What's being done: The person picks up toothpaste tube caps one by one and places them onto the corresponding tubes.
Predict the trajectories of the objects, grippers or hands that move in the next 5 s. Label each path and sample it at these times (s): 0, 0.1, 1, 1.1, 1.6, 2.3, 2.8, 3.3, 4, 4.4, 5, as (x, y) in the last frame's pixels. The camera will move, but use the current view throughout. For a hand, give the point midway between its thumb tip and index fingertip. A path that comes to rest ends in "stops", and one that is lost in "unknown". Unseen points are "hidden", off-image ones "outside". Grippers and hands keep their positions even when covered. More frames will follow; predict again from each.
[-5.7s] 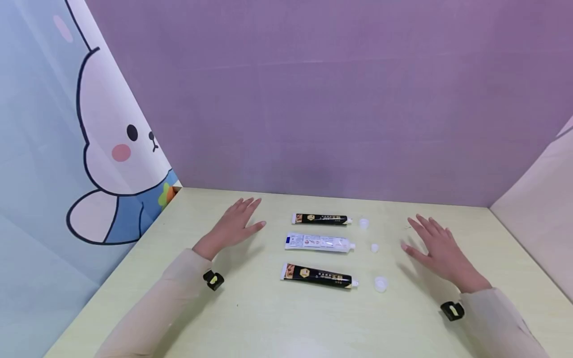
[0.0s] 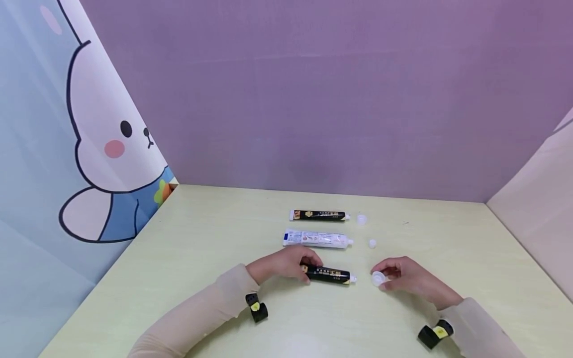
black and gold toothpaste tube: (319, 273) (319, 273) (320, 272) (320, 273) (317, 269) (317, 260) (318, 252) (323, 250) stops
large white toothpaste cap: (379, 278) (379, 278) (376, 275) (376, 274) (376, 272) (373, 268) (367, 258) (365, 254) (363, 250) stops
left hand: (315, 276) (314, 276) (316, 277) (315, 276) (314, 274) (310, 264) (312, 257) (318, 255) stops
right hand: (375, 282) (374, 282) (375, 278) (374, 278) (374, 276) (371, 272) (365, 263) (363, 257) (359, 253) (357, 251) (353, 251)

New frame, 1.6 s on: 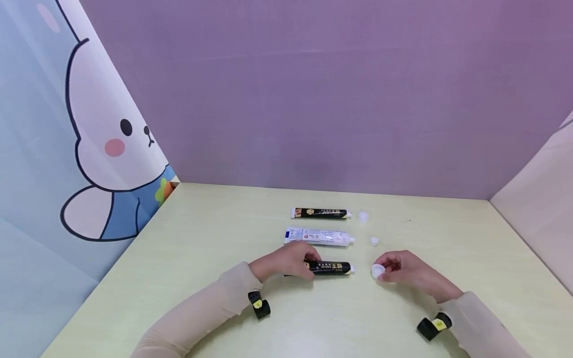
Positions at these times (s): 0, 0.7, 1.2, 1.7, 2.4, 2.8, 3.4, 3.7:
black and gold toothpaste tube: (319, 267) (318, 258) (319, 251) (324, 249) stops
large white toothpaste cap: (378, 271) (375, 267) (369, 257) (366, 253) (364, 249) stops
left hand: (315, 272) (311, 262) (313, 256) (319, 253) stops
right hand: (376, 275) (373, 271) (367, 261) (364, 256) (361, 251) (359, 249) stops

